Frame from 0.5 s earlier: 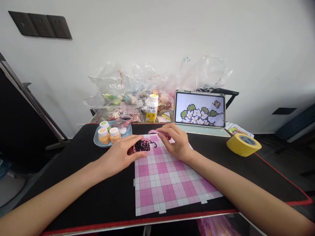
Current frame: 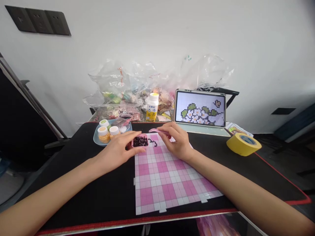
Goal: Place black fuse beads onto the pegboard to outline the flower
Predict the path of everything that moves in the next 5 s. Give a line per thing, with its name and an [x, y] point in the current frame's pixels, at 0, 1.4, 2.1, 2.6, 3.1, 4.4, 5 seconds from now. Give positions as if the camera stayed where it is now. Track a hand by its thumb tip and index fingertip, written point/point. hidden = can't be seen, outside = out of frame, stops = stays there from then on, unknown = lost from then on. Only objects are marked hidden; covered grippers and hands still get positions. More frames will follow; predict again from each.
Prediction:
small pink tray of black beads: [140, 141] [142, 147] [133, 137] [132, 137] [139, 144] [140, 149] [135, 146]
pink tweezers: [158, 131] [162, 134] [165, 128] [161, 129] [157, 136] [155, 140] [160, 136]
left hand: [146, 149]/[145, 134] [140, 135]/[153, 138] [130, 130]/[144, 132] [129, 129]/[141, 131] [134, 132]/[149, 140] [137, 136]/[147, 151] [133, 134]/[142, 149]
right hand: [162, 134]/[157, 131] [152, 140]/[150, 143] [159, 130]/[156, 138] [160, 129]/[160, 137] [157, 139]/[156, 138] [155, 142]/[154, 141] [159, 136]/[158, 138]

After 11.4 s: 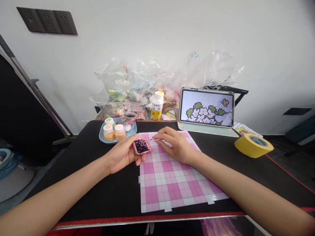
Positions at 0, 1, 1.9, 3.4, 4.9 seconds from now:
pink tweezers: [156, 140] [159, 133] [159, 139] [157, 139] [160, 139]
left hand: [140, 135]/[149, 145] [138, 133]/[148, 145] [137, 133]/[146, 145] [138, 134]/[146, 145] [136, 133]/[143, 143]
right hand: [159, 141]/[153, 139] [162, 135]/[157, 134] [159, 139]/[157, 138] stops

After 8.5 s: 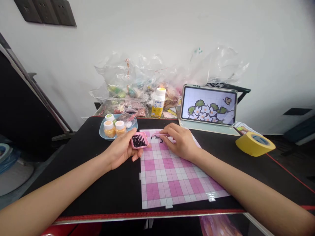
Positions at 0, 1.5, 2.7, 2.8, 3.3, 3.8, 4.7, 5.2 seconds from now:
right hand: [162, 135]/[161, 135] [161, 136]/[161, 135] [160, 140]/[154, 137] [161, 138]/[155, 136] [164, 134]/[161, 134] [163, 135]/[164, 135] stops

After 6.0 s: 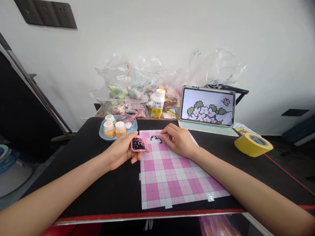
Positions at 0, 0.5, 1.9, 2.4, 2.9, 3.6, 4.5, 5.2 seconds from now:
pink tweezers: [163, 135] [163, 135] [159, 142] [161, 139] [162, 138] [160, 138] [159, 138] [156, 139]
left hand: [139, 133]/[143, 143] [139, 133]/[143, 142] [140, 134]/[145, 145] [140, 134]/[146, 145] [140, 135]/[146, 145] [140, 134]/[146, 145] [141, 134]/[147, 144] [142, 134]/[148, 147]
right hand: [162, 136]/[162, 136] [162, 136]/[162, 136] [162, 143]/[160, 142] [162, 140]/[162, 140] [162, 138]/[160, 138] [161, 139]/[159, 138] [163, 140]/[158, 137] [161, 141]/[155, 139]

